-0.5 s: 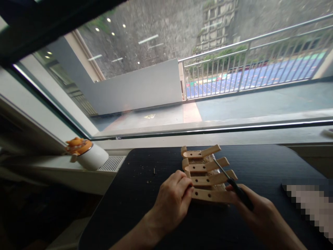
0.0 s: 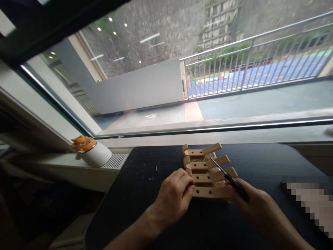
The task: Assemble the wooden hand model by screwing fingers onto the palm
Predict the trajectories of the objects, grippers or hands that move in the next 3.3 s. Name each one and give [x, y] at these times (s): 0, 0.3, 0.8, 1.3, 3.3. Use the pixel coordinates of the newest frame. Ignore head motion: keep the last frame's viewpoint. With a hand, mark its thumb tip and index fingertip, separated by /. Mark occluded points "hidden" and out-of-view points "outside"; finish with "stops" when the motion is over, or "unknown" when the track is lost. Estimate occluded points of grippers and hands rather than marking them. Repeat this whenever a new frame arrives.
black-handled screwdriver: [231, 181] [231, 180] [229, 180] [230, 179] [217, 189]
wooden finger piece with two holes: [211, 192] [218, 192] [219, 192] [219, 192] [219, 195]
left hand: [193, 186]/[195, 187] [211, 191]/[211, 192] [213, 191]/[211, 191] [214, 193]/[212, 192] [217, 195]/[213, 194]
right hand: [228, 185]/[224, 184] [228, 186]/[227, 187] [229, 187]/[228, 190] [229, 186]/[226, 188] [223, 191]/[219, 198]

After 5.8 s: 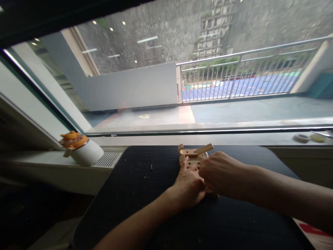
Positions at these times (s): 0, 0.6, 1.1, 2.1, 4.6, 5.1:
black-handled screwdriver: hidden hidden hidden hidden [222, 174] [210, 163]
left hand: [209, 191]/[211, 185] [209, 190]/[210, 184] [209, 189]/[212, 180] [208, 188]/[213, 176] [171, 174]/[171, 157] [191, 167]/[189, 165]
right hand: [208, 179]/[214, 186] [207, 177]/[207, 181] [208, 178]/[208, 184] [207, 175]/[207, 183] [225, 166]/[220, 171] unknown

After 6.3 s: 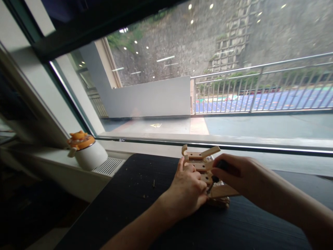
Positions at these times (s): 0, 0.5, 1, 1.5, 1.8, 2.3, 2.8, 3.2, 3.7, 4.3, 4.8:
black-handled screwdriver: [216, 177] [215, 176] [214, 174] [212, 172] [212, 173] stops

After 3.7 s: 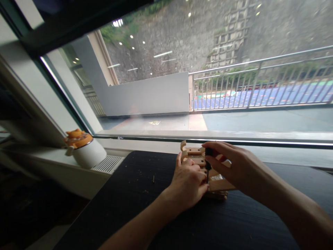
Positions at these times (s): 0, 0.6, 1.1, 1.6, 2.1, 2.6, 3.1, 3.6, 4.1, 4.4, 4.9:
left hand: [211, 185]/[206, 185] [211, 185]/[206, 186] [210, 185]/[206, 185] [212, 192]/[204, 187] [211, 190]/[204, 188] stops

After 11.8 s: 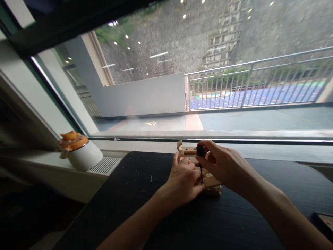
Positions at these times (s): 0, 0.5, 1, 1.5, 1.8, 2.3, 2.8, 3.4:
left hand: [206, 187]/[199, 184] [206, 185]/[199, 184] [207, 186]/[201, 182] [206, 185]/[198, 185] [206, 186]/[199, 185] [207, 187]/[202, 183] [208, 186]/[206, 178] [207, 186]/[200, 182]

